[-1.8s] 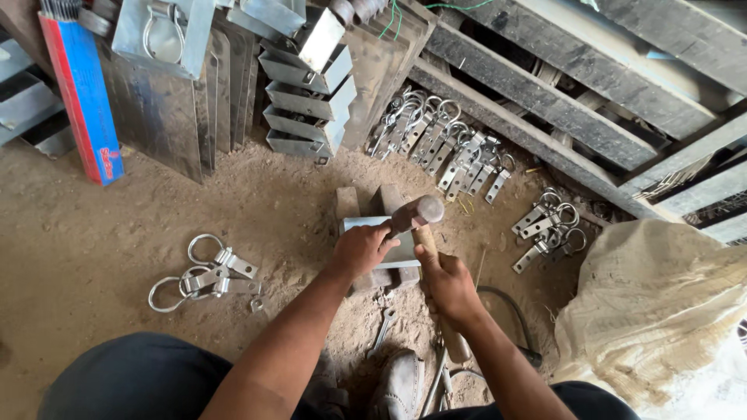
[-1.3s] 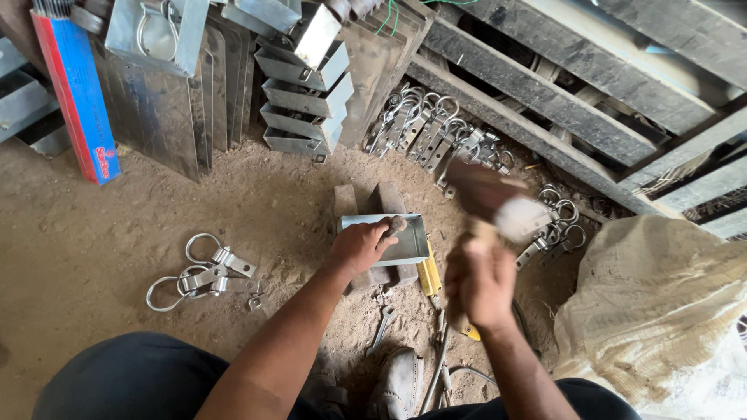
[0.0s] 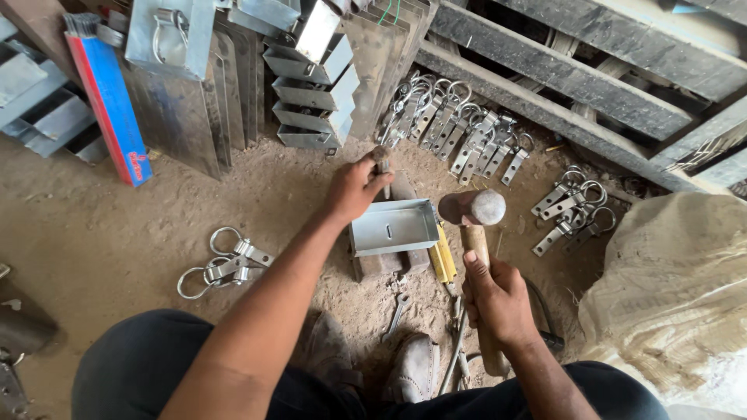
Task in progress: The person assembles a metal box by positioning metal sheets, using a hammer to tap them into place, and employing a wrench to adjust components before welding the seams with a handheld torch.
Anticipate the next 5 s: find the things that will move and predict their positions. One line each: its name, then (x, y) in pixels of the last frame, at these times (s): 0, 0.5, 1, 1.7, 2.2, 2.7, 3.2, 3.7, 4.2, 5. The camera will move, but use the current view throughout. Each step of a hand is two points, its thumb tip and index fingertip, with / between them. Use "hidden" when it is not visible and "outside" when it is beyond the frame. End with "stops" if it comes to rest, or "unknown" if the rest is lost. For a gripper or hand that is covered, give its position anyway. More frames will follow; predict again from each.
wooden-handled hammer: (475, 247) (472, 253) (569, 258) (493, 233) (400, 338) (408, 337) (407, 357) (418, 357) stops
steel chisel: (383, 170) (396, 202) (401, 214) (396, 179) (277, 226) (287, 219) (297, 212) stops
steel shackle with hinged plate: (225, 270) (225, 270) (225, 270) (225, 270) (225, 270) (225, 270) (225, 270) hidden hidden (253, 167)
left hand: (392, 174)/(389, 164) (400, 218)/(396, 209) (406, 226)/(404, 212) (401, 185)/(402, 166) (287, 222)/(283, 227) (284, 202)/(287, 198) (273, 279)/(275, 264) (248, 266)/(245, 252) (225, 254)/(223, 255) (230, 151)/(225, 136)
right hand: (470, 252)/(466, 284) (460, 259)/(461, 290) (545, 274)/(517, 271) (476, 244)/(477, 271) (417, 347)/(425, 336) (426, 353)/(425, 342) (415, 374)/(413, 348) (401, 324)/(403, 298) (470, 239)/(476, 229) (400, 306)/(413, 313)

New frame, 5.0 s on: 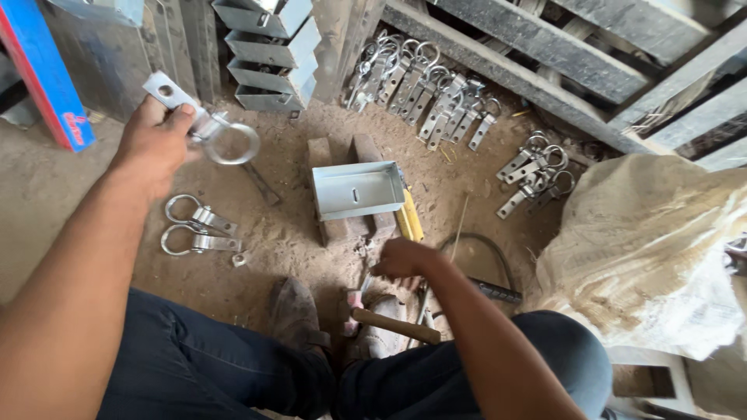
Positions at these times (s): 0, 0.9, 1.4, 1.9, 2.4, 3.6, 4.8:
steel shackle with hinged plate: (208, 125) (309, 219) (307, 214) (323, 218) (328, 213) (320, 210) (320, 214)
open-ended wrench: (365, 280) (389, 221) (411, 168) (384, 201) (377, 205) (379, 197) (373, 205)
left hand: (183, 111)/(178, 95) (284, 172)/(306, 197) (283, 181)/(303, 193) (314, 185)/(329, 189) (319, 177)/(334, 194) (299, 172)/(324, 183) (304, 174)/(328, 186)
right hand: (375, 268)/(388, 275) (377, 283)/(379, 273) (412, 202)/(413, 177) (391, 210)/(374, 220) (384, 208)/(373, 227) (401, 210)/(396, 206) (387, 229)/(374, 208)

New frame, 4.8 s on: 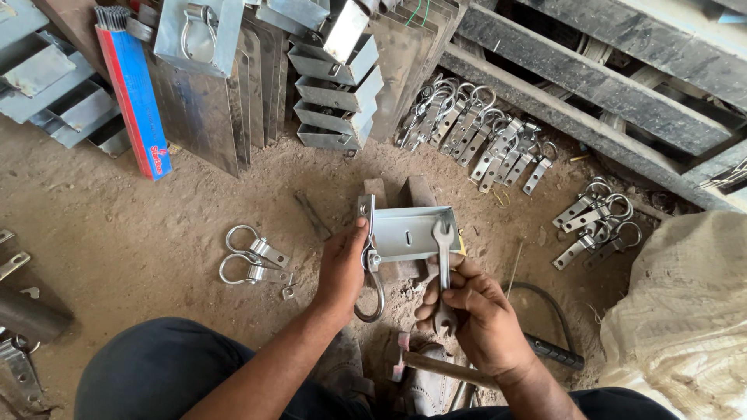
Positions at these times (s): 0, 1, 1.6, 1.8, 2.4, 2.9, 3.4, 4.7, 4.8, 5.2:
steel shackle with hinged plate: (370, 259) (387, 281) (393, 297) (390, 323) (366, 358) (372, 257) (378, 250) (402, 271) (402, 269) (388, 254)
open-ended wrench: (445, 275) (410, 315) (416, 325) (414, 343) (432, 317) (444, 297) (419, 281) (438, 275) stops
left hand: (362, 223)/(383, 235) (390, 239)/(399, 275) (392, 247)/(403, 286) (406, 274)/(406, 317) (395, 338)/(379, 354) (373, 238)/(377, 254) (349, 219)/(386, 245) (410, 269)/(415, 236) (408, 266)/(408, 253) (382, 240)/(391, 242)
right hand: (446, 290)/(432, 264) (405, 306)/(406, 337) (413, 326)/(423, 352) (416, 344)/(419, 357) (397, 375)/(407, 379) (432, 308)/(430, 306) (433, 298)/(432, 302) (433, 280)/(420, 303) (436, 282)/(426, 293) (442, 278)/(431, 304)

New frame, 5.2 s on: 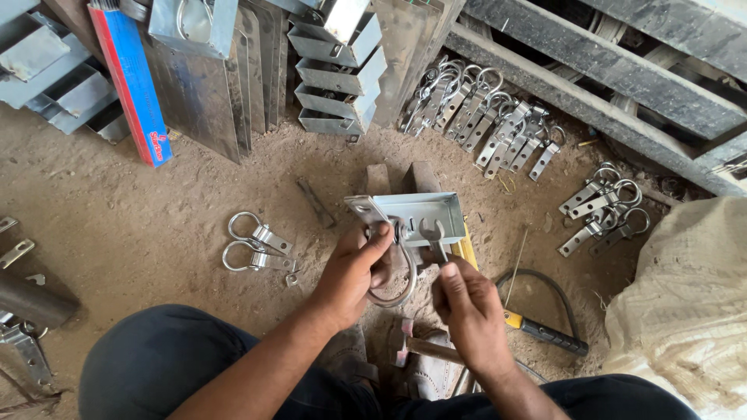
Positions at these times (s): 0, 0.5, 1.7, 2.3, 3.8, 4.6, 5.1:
steel shackle with hinged plate: (391, 243) (391, 247) (398, 286) (387, 266) (412, 260) stops
open-ended wrench: (444, 262) (427, 279) (426, 314) (462, 286) (455, 266) stops
left hand: (386, 228)/(394, 230) (382, 233)/(395, 237) (401, 248)/(417, 279) (380, 234)/(390, 260) (407, 282)/(421, 223) (406, 265)/(420, 252) (408, 258)/(412, 230)
right hand: (447, 266)/(435, 293) (423, 290)/(418, 267) (412, 322)/(416, 347) (455, 301)/(448, 299) (447, 272)/(434, 276) (442, 273)/(435, 272) (437, 275)/(434, 283)

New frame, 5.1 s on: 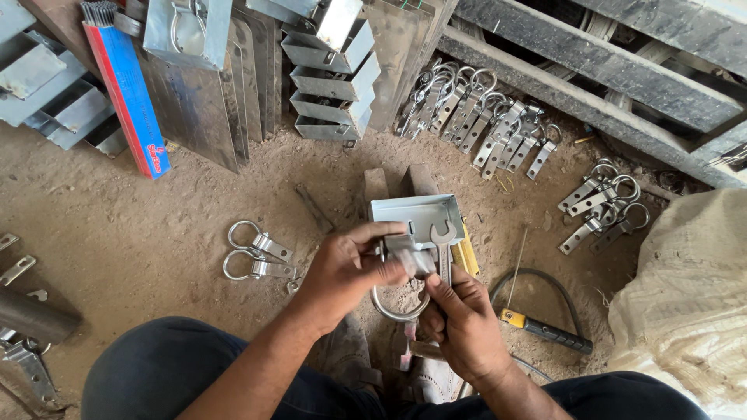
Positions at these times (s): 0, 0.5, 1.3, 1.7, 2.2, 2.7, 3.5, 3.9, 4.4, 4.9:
steel shackle with hinged plate: (403, 264) (400, 256) (402, 262) (399, 262) (411, 258) (415, 255) (424, 252) (429, 248) (433, 246) (434, 244)
open-ended wrench: (445, 267) (447, 266) (447, 270) (452, 272) (463, 265) (461, 263) (469, 262) (476, 257) stops
left hand: (401, 262)/(406, 234) (381, 236)/(407, 235) (398, 256)/(404, 243) (376, 229)/(400, 240) (398, 254)/(390, 282) (383, 235)/(400, 250) (374, 236)/(385, 205) (372, 238)/(382, 199) (363, 231)/(380, 196) (351, 218)/(360, 198)
right hand: (433, 278)/(430, 286) (437, 278)/(429, 282) (438, 282)/(434, 294) (435, 286)/(427, 286) (448, 277)/(437, 278) (449, 276)/(437, 277) (457, 274)/(447, 274) (463, 271)/(450, 271) stops

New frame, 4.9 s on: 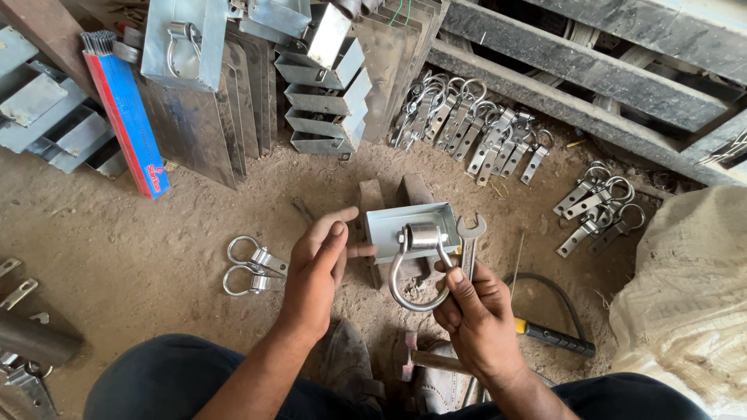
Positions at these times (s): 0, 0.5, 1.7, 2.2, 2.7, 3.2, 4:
steel shackle with hinged plate: (423, 251) (423, 250) (416, 253) (414, 252) (413, 253) (412, 254) (396, 254)
open-ended wrench: (468, 261) (467, 262) (460, 263) (458, 262) (457, 263) (457, 264) (443, 270)
left hand: (339, 228)/(349, 209) (351, 233)/(368, 224) (370, 255)/(372, 211) (356, 244)/(366, 214) (362, 245)/(372, 212) (352, 238)/(373, 223) (339, 240)/(347, 194)
right hand: (456, 274)/(444, 273) (456, 273)/(446, 275) (451, 275)/(439, 276) (449, 275)/(434, 273) (447, 274)/(433, 275) (448, 275)/(434, 274) (435, 283)/(423, 287)

